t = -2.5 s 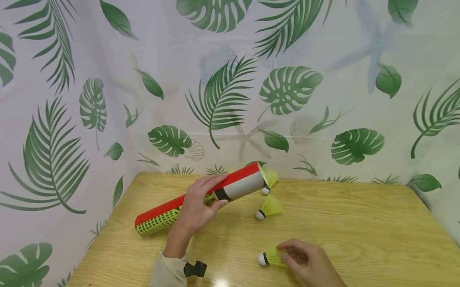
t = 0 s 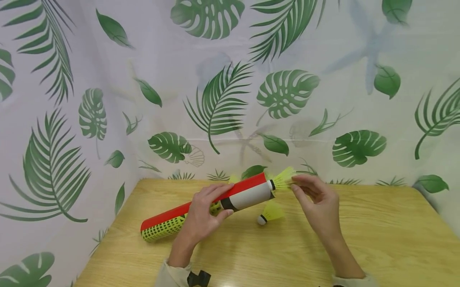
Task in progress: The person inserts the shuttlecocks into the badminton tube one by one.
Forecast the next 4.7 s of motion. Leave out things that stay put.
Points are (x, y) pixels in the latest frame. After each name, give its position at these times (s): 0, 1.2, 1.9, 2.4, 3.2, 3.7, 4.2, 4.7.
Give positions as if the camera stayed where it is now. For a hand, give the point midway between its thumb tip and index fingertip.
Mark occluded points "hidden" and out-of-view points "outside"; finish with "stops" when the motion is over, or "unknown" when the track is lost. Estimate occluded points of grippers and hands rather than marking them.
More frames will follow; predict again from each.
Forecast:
red badminton tube: (206, 208) (208, 209) (208, 209) (197, 207) (184, 210) (184, 210) (187, 209) (192, 208)
yellow shuttlecock: (270, 213) (270, 213) (270, 213) (270, 213) (270, 213) (270, 215) (275, 209) (281, 197)
left hand: (241, 193) (244, 195) (243, 195) (232, 190) (223, 189) (222, 189) (225, 189) (228, 189)
right hand: (295, 180) (279, 187) (278, 186) (284, 186) (278, 199) (278, 201) (284, 196) (293, 188)

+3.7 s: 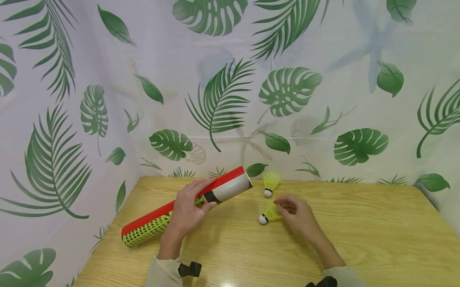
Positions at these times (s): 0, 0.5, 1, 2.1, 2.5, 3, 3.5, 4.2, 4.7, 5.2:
red badminton tube: (185, 207) (188, 207) (193, 205) (205, 205) (208, 206) stops
yellow shuttlecock: (271, 213) (277, 207) (283, 195) (293, 179) (289, 179) (283, 181) (280, 183) (281, 187) hidden hidden
left hand: (224, 187) (226, 187) (229, 187) (240, 191) (243, 192) (245, 193) stops
right hand: (279, 199) (285, 194) (294, 186) (307, 176) (304, 176) (295, 179) (289, 182) (285, 185) (282, 186) (281, 185)

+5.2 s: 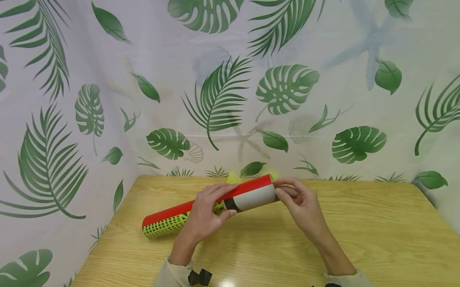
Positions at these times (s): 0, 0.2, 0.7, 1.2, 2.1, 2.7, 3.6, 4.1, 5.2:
red badminton tube: (208, 206) (208, 207) (199, 204) (179, 205) (175, 206) (175, 205) (180, 205) (185, 205) (198, 206)
yellow shuttlecock: (273, 175) (273, 175) (273, 175) (273, 175) (265, 182) (268, 186) (277, 179) (283, 176) (278, 174)
left hand: (244, 194) (244, 194) (233, 189) (217, 184) (213, 183) (213, 183) (217, 184) (221, 185) (233, 189)
right hand: (279, 184) (278, 184) (280, 181) (280, 172) (274, 174) (276, 177) (291, 172) (300, 172) (296, 173)

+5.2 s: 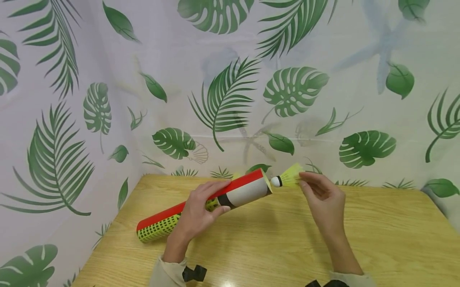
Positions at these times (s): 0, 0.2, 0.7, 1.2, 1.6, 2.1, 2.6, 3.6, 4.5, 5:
red badminton tube: (203, 206) (203, 207) (205, 208) (206, 208) (205, 209) (205, 208) (205, 208) (175, 208) (157, 216) (159, 217)
yellow shuttlecock: (287, 177) (283, 178) (278, 180) (275, 182) (274, 183) (271, 181) hidden hidden hidden hidden
yellow shuttlecock: (234, 182) (234, 182) (234, 182) (234, 182) (234, 182) (234, 182) (234, 182) (234, 182) (234, 182) (223, 186)
left hand: (238, 190) (239, 191) (241, 193) (243, 194) (242, 193) (242, 193) (242, 194) (214, 183) (198, 183) (201, 184)
right hand: (302, 176) (298, 177) (290, 180) (283, 183) (281, 185) (277, 186) (277, 186) (273, 184) (249, 178) (247, 182)

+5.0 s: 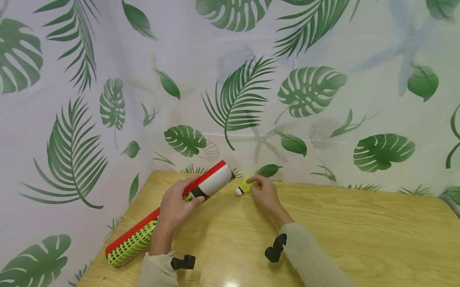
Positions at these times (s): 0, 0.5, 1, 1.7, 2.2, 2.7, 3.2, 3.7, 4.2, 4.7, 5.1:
red badminton tube: (170, 214) (174, 213) (183, 211) (197, 208) (210, 206) (219, 208) (226, 208) (231, 207) stops
yellow shuttlecock: (244, 187) (253, 188) (271, 187) (313, 181) (331, 177) (327, 176) (324, 180) (329, 183) (324, 180) (323, 180) hidden
left hand: (211, 183) (215, 182) (222, 183) (235, 184) (246, 187) (255, 192) (262, 192) (267, 193) stops
right hand: (256, 182) (264, 181) (280, 180) (314, 175) (330, 175) (327, 176) (318, 180) (313, 185) (307, 187) stops

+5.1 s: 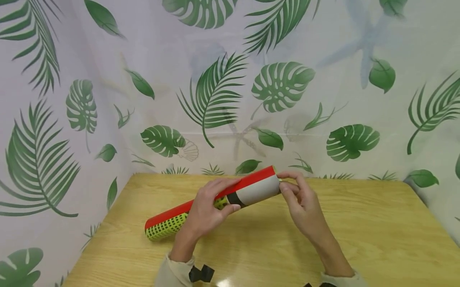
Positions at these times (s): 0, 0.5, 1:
red badminton tube: (212, 204) (216, 207) (232, 218)
left hand: (247, 189) (254, 193) (269, 206)
right hand: (283, 179) (289, 177) (309, 183)

